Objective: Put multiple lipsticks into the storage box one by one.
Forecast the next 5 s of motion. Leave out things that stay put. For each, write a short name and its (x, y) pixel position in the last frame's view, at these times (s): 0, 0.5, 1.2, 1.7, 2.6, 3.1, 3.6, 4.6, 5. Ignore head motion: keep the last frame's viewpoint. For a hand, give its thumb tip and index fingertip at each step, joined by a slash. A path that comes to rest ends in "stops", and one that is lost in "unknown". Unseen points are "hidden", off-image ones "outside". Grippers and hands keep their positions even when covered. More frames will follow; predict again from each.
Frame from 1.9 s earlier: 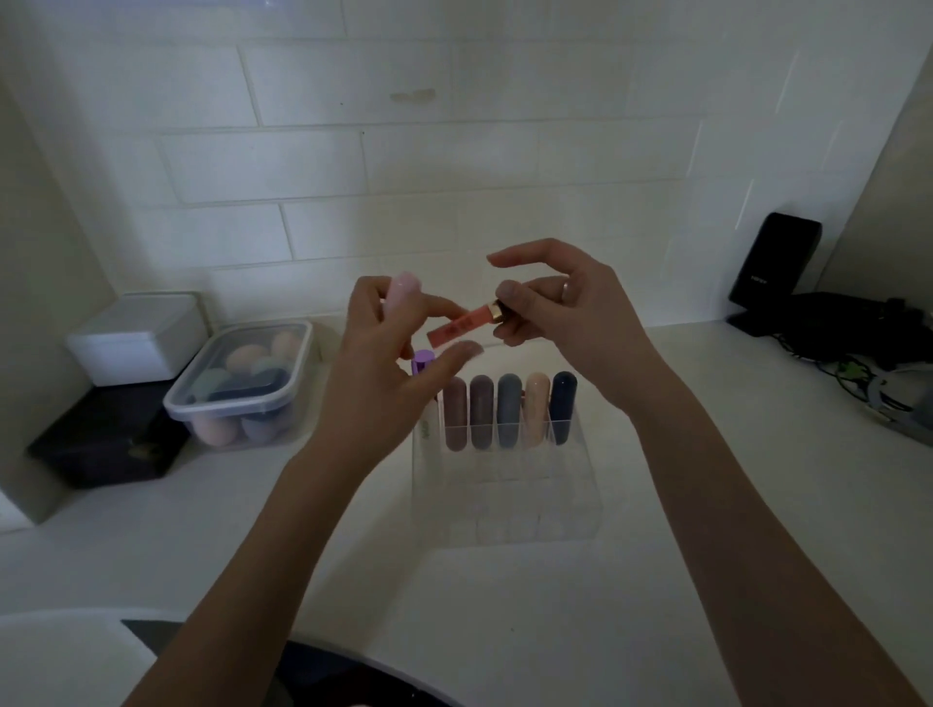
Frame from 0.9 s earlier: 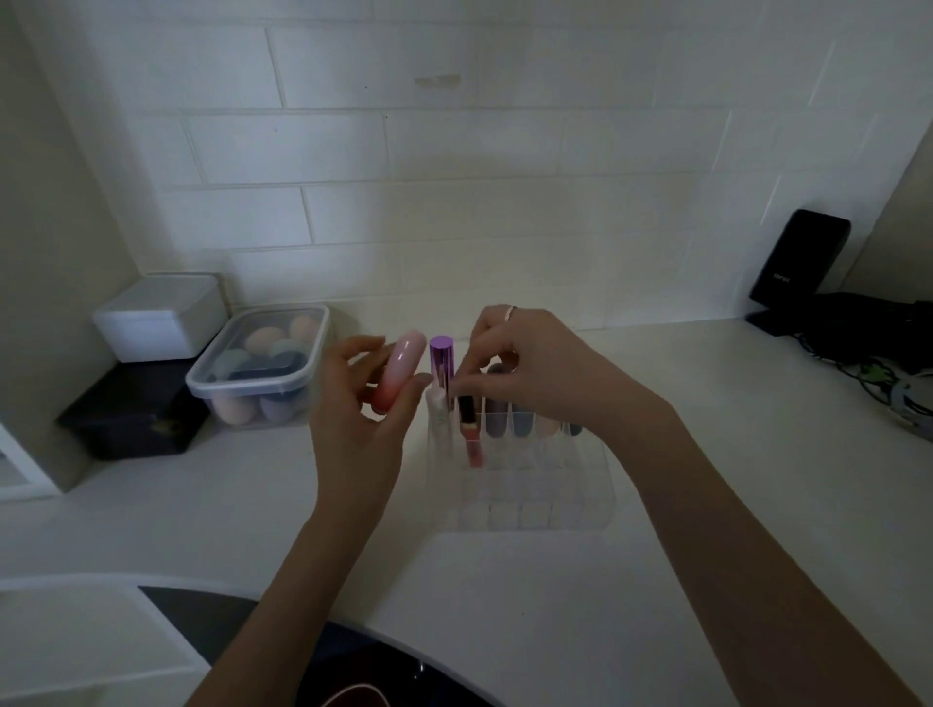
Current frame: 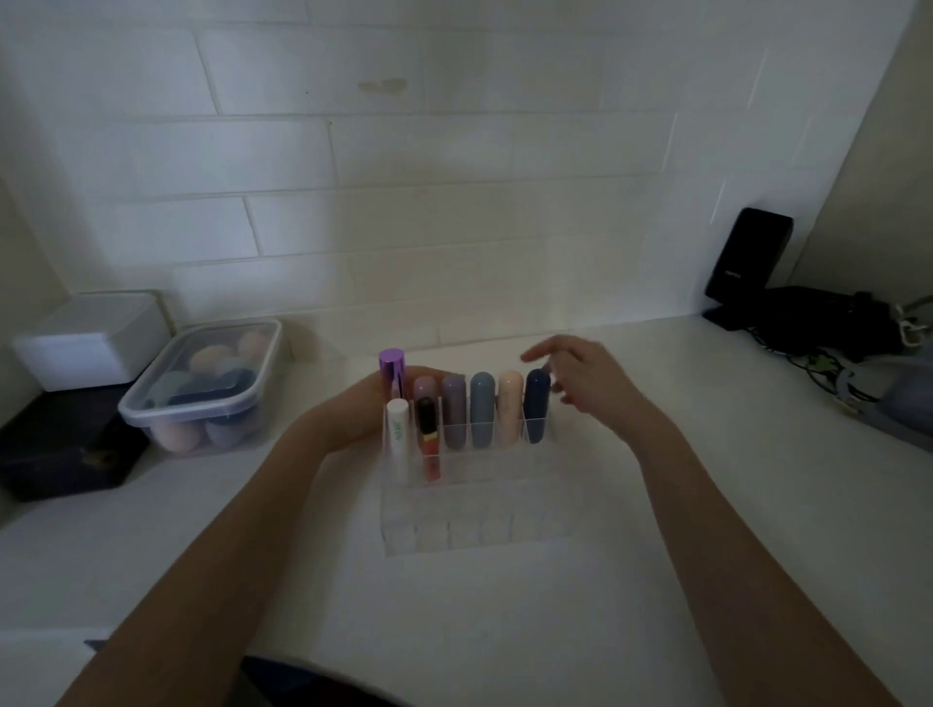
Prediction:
coral and pink gradient lipstick: hidden hidden (534, 359) hidden hidden hidden hidden (522, 335) (509, 411)
dark red lipstick: hidden hidden (463, 312) (454, 327) (471, 454) stops
rounded white lipstick: hidden hidden hidden hidden hidden hidden hidden (424, 291) (407, 355)
left hand: (427, 405)/(446, 408) (448, 384)/(460, 359) (450, 300)/(453, 268) (485, 331)/(440, 270) (423, 400)/(441, 409) (464, 452)/(453, 452) (452, 406)/(460, 401) (421, 291)/(430, 279) (409, 351)/(413, 337)
right hand: (558, 354)/(525, 360) (519, 371)/(513, 369) (462, 301)/(459, 312) (443, 298)/(468, 307) (486, 310)/(493, 311) (534, 431)/(526, 433) (534, 413)/(520, 405) (482, 280)/(449, 303) (487, 379)/(487, 368)

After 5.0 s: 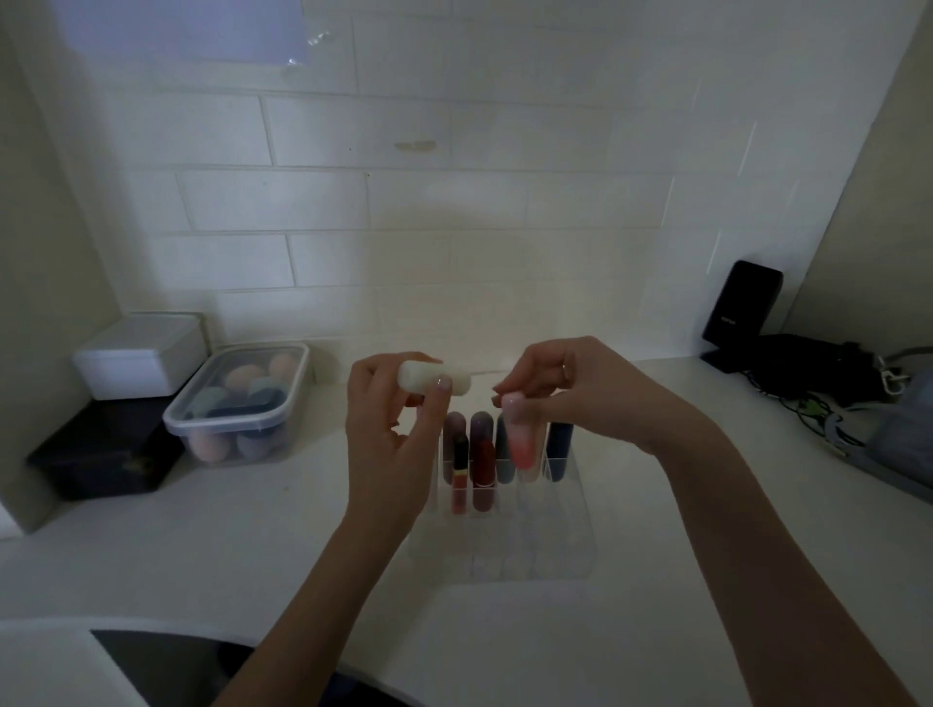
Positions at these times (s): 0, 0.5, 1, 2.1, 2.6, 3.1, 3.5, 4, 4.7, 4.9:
coral and pink gradient lipstick: (519, 433) (519, 402) (520, 414) (510, 477) stops
rounded white lipstick: (433, 379) (456, 407) (471, 393) (502, 391) (512, 388) (564, 402) (550, 438) (538, 472) stops
pale pink lipstick: hidden hidden hidden hidden (428, 393) (423, 396) (441, 394) (451, 394) (493, 388) (511, 400)
left hand: (436, 376)/(438, 364) (467, 410)/(453, 398) (492, 389)/(474, 385) (511, 400)/(488, 379) (500, 392)/(494, 357) (451, 383)/(467, 361) (474, 404)/(467, 386) (490, 413)/(471, 399) (520, 431)/(518, 399) (529, 441)/(528, 404)
right hand: (500, 404)/(501, 394) (516, 381)/(535, 387) (506, 400)/(500, 377) (519, 382)/(540, 373) (518, 400)/(530, 372) (537, 429)/(540, 406) (540, 449)/(547, 429) (515, 449)/(529, 450) (541, 371)/(525, 349) (544, 375)/(528, 367)

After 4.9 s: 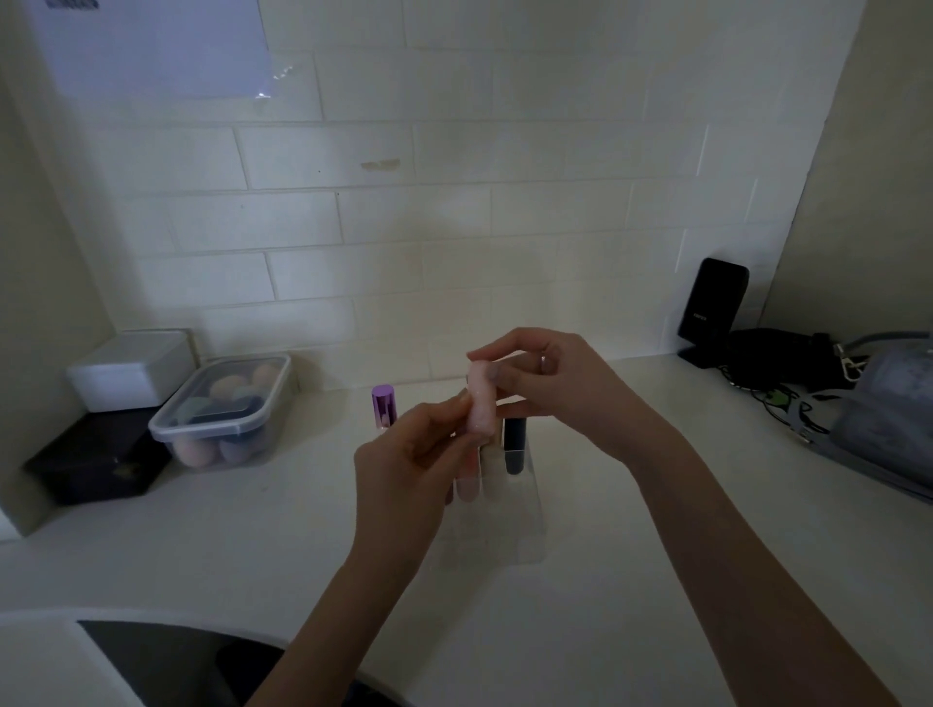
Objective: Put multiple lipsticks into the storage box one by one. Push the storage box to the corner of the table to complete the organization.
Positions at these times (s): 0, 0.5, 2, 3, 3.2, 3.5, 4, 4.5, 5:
clear acrylic storage box: (468, 510) (468, 510) (452, 506) (361, 392) (353, 387) (352, 387) (347, 389) (341, 389) (349, 387)
pale pink lipstick: (481, 399) (516, 441) (394, 366) (394, 366) (394, 366) hidden hidden hidden hidden
slim white lip balm tube: hidden (306, 360) (306, 360) (306, 360) (306, 360) (306, 360) (302, 338) (299, 330) (300, 346)
left hand: (472, 432)/(471, 397) (395, 449)/(403, 435) (425, 561)/(409, 551) (343, 413)/(333, 398) (341, 410)/(330, 382) (337, 418)/(329, 380) (332, 408)/(322, 372) (317, 371)/(288, 335) (332, 405)/(334, 401)
right hand: (486, 370)/(473, 364) (502, 424)/(516, 418) (526, 507)/(536, 525) (405, 395)/(415, 400) (402, 382)/(416, 393) (345, 347)/(345, 337) (294, 329)/(301, 323) (296, 348)/(283, 306) (302, 346)/(287, 322)

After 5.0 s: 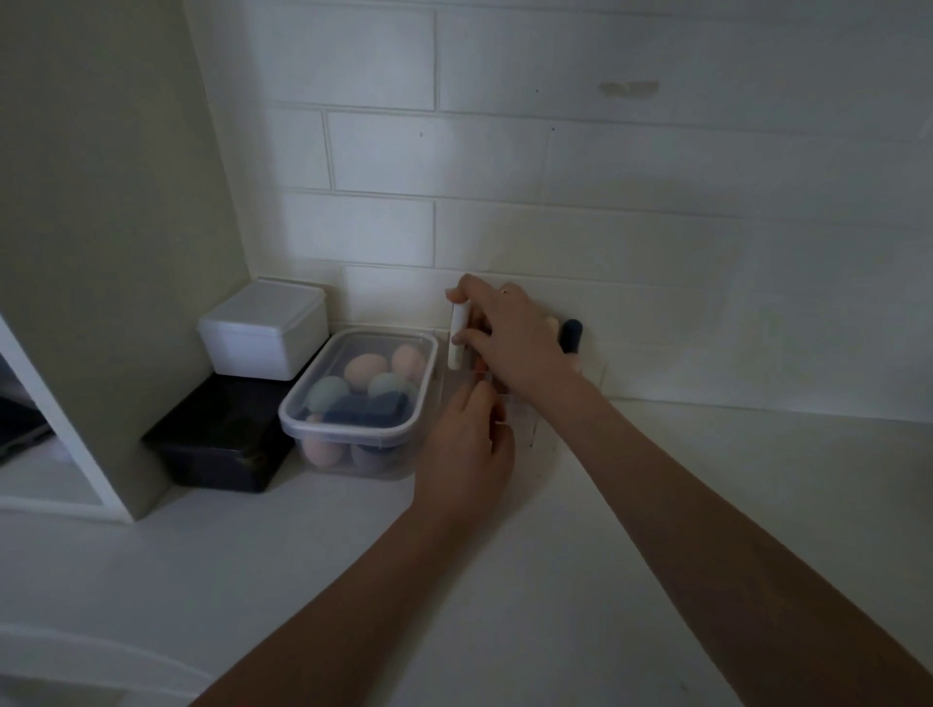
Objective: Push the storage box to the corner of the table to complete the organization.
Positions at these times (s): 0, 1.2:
left hand: (490, 422)/(496, 419) (479, 438)/(485, 429)
right hand: (457, 333)/(447, 301) (475, 328)/(463, 318)

